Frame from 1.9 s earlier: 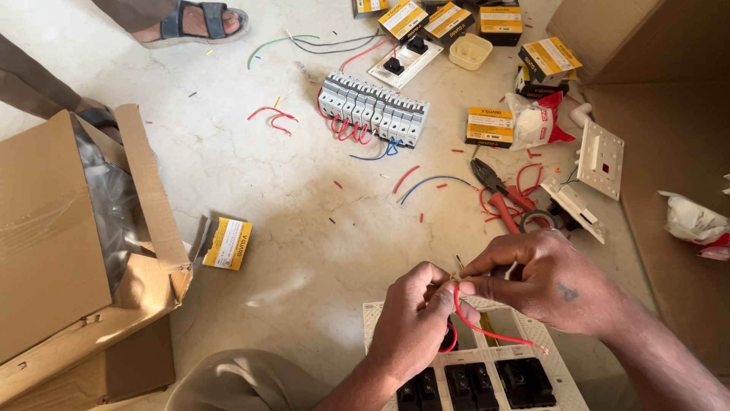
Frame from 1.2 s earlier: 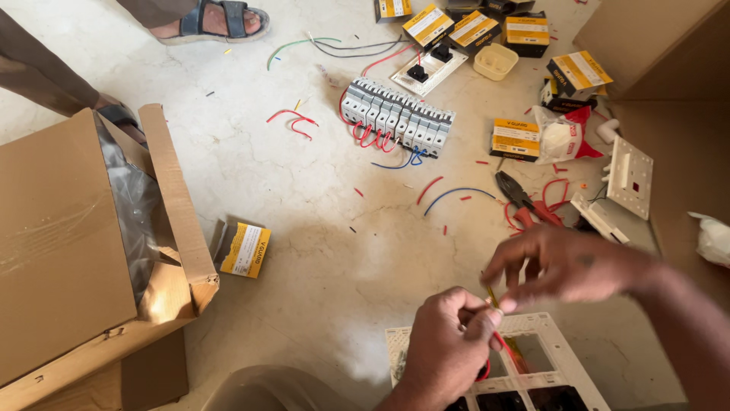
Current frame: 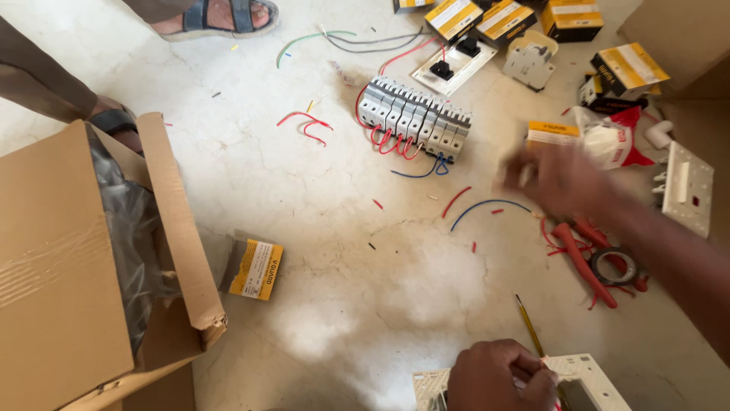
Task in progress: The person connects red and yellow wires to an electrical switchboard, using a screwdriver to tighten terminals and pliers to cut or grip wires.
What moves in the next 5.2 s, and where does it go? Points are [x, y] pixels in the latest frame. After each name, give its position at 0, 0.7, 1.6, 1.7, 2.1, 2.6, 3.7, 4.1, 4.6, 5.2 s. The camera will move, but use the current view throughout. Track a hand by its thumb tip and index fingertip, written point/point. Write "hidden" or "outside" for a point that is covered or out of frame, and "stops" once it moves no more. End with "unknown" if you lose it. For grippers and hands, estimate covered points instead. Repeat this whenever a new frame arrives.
short red wire: [557, 405] outside [566, 407] [556, 397] [562, 402] [570, 409] outside outside outside outside
white and red plastic bag: [610, 139] [610, 139] [610, 139] [606, 142] [642, 198] stops
left hand: [546, 376]/[538, 376] [577, 391]/[570, 385] [565, 382]/[558, 377] [550, 379]/[544, 376] [551, 376]/[541, 373] [564, 379]/[560, 375] [608, 405]/[598, 400] [599, 398]/[585, 392] [613, 410]/[609, 406] outside/[613, 396]
right hand: [505, 186]/[510, 169] [589, 405]/[551, 371] [622, 94]/[614, 96] [608, 159]/[595, 111] [622, 157]/[615, 152] [609, 268]/[553, 236] outside/[623, 401] outside/[607, 403] [630, 410]/[604, 368] outside

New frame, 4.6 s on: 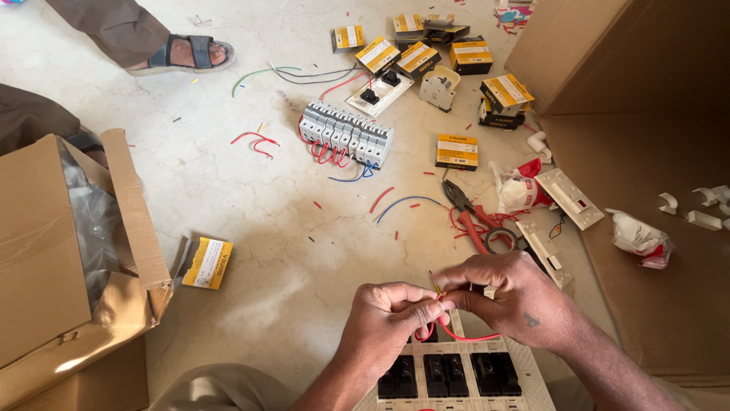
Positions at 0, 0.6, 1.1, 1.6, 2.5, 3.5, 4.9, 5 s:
short red wire: [459, 338] [462, 350] [469, 360] [478, 358] hidden [434, 308] [435, 310] [432, 300]
looped red wire: [425, 335] [432, 333] [442, 330] [451, 326] hidden hidden hidden hidden
left hand: [440, 304]/[444, 307] [446, 313]/[446, 300] [455, 323]/[455, 307] [462, 340]/[457, 337] [436, 323]/[428, 322] [417, 306]/[423, 307] [428, 312]/[427, 316] [416, 309]/[419, 311]
right hand: [447, 301]/[434, 277] [456, 317]/[449, 303] [462, 330]/[452, 315] [483, 330]/[462, 318] [453, 319]/[459, 316] [450, 315]/[454, 308] [462, 312]/[456, 306] [451, 306]/[455, 304]

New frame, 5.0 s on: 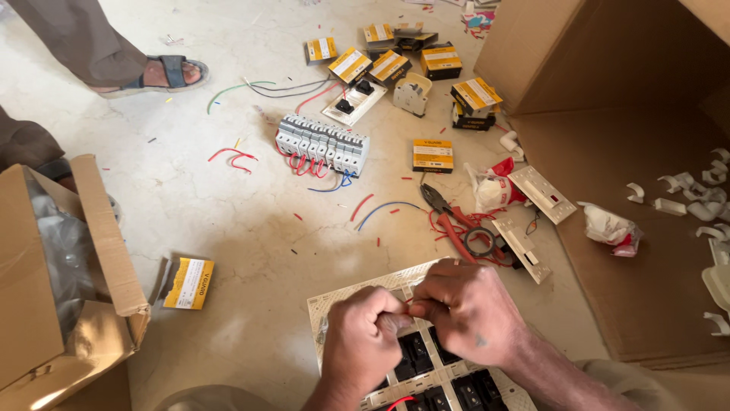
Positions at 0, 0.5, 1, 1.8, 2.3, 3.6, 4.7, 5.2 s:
short red wire: [407, 305] [410, 305] [417, 311] [421, 317] [420, 326] [432, 287] [440, 298] [514, 246]
looped red wire: hidden [403, 305] [410, 310] [400, 297] [407, 302] [382, 326] [392, 310] [395, 284]
left hand: [393, 314]/[396, 317] [401, 307]/[397, 308] [412, 313]/[407, 316] [399, 301]/[401, 303] [405, 308]/[404, 308] [371, 275]/[390, 275] [400, 280]/[400, 273] [393, 289]/[399, 299]
right hand: [425, 309]/[429, 307] [428, 311]/[419, 282] [443, 316]/[420, 297] [421, 300]/[406, 278] [434, 300]/[414, 290] [423, 276]/[422, 279] [414, 277]/[408, 281] [493, 208]/[484, 215]

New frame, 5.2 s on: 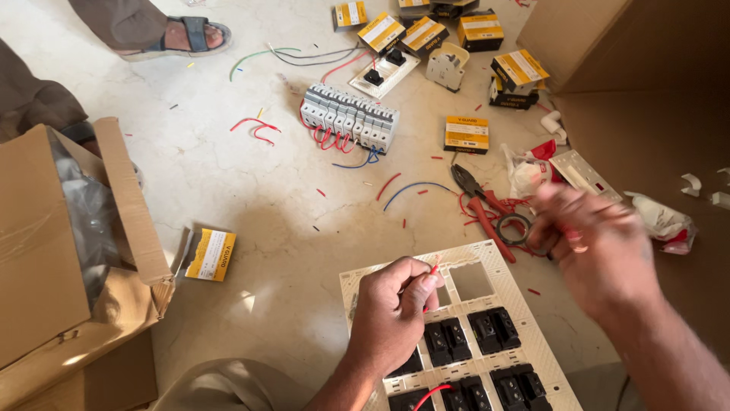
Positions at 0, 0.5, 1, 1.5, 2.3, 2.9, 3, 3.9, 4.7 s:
short red wire: [574, 237] [454, 323] [438, 333] [433, 322] [432, 340] [434, 343] [435, 343] [436, 342] [453, 304]
looped red wire: [433, 271] [444, 275] [407, 299] [408, 300] [410, 302] [413, 303] [413, 303] [412, 306] hidden
left hand: [431, 276]/[437, 287] [440, 282]/[445, 282] [436, 287]/[442, 290] [432, 282]/[435, 288] [440, 291]/[444, 299] [439, 294]/[441, 307] [439, 294]/[440, 308] [447, 303]/[444, 315] [430, 301]/[445, 305]
right hand: [552, 194]/[539, 201] [453, 310]/[474, 288] [444, 313]/[459, 274] [465, 293]/[445, 287] [469, 299]/[457, 286] [464, 297]/[455, 282] [465, 298]/[455, 283] [477, 296]/[460, 288] [477, 307]/[472, 307]

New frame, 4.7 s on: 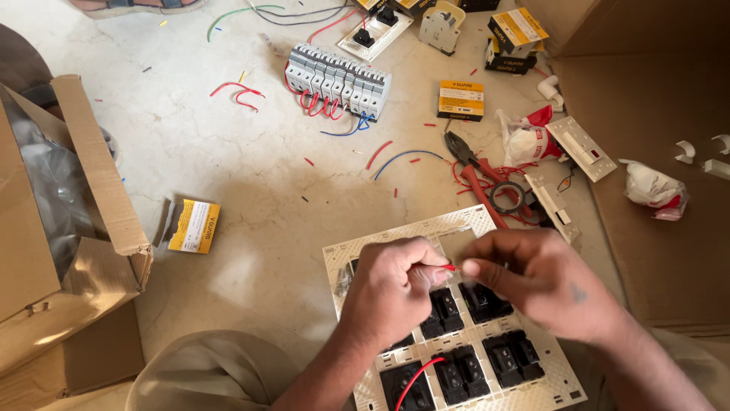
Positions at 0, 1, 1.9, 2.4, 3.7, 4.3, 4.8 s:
short red wire: [447, 268] [441, 280] [442, 274] [448, 281] [437, 266] [447, 296] [453, 331]
red-handled pliers: [472, 166] [472, 166] [472, 166] [472, 166] [475, 167] [546, 228] [592, 338]
left hand: [424, 266]/[439, 269] [430, 279]/[432, 281] [433, 273]/[435, 276] [432, 277]/[439, 281] [428, 265]/[435, 269] [444, 302]/[447, 306] [434, 328]/[438, 334]
right hand: [472, 271]/[466, 271] [463, 295]/[458, 278] [492, 297]/[463, 264] [469, 285]/[473, 303] [478, 214]/[506, 178] [540, 271]/[520, 259] [678, 347]/[650, 277]

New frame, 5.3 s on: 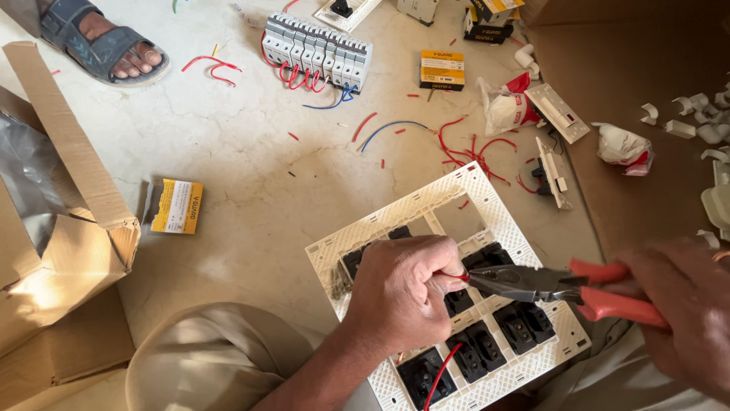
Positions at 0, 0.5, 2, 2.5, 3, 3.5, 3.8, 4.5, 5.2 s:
short red wire: [460, 277] [461, 281] [467, 284] [468, 279] [430, 312] [412, 275] [404, 270] [452, 262] [452, 262]
white switchboard with black switches: [447, 308] [447, 308] [447, 308] [447, 308] [447, 308] [447, 308] [447, 308] [465, 294] [440, 330]
red-handled pliers: [567, 285] [578, 314] [572, 308] [588, 294] [475, 173] [456, 170] [462, 181] stops
yellow screwdriver: [447, 224] [447, 224] [447, 224] [447, 224] [447, 224] [447, 224] hidden hidden [571, 194]
left hand: [436, 278]/[442, 277] [422, 282]/[447, 276] [432, 286]/[452, 281] [444, 289]/[462, 277] [457, 245]/[456, 247] [429, 212]/[441, 223] [414, 209]/[432, 219] [383, 167]/[381, 159] [380, 234]/[394, 230]
right hand: [616, 295]/[609, 260] [628, 329]/[627, 282] [621, 302]/[627, 276] [580, 299]/[579, 277] [475, 199]/[489, 210] [444, 197]/[453, 188] [439, 217]/[442, 212] [478, 155]/[499, 208] [555, 184]/[551, 161]

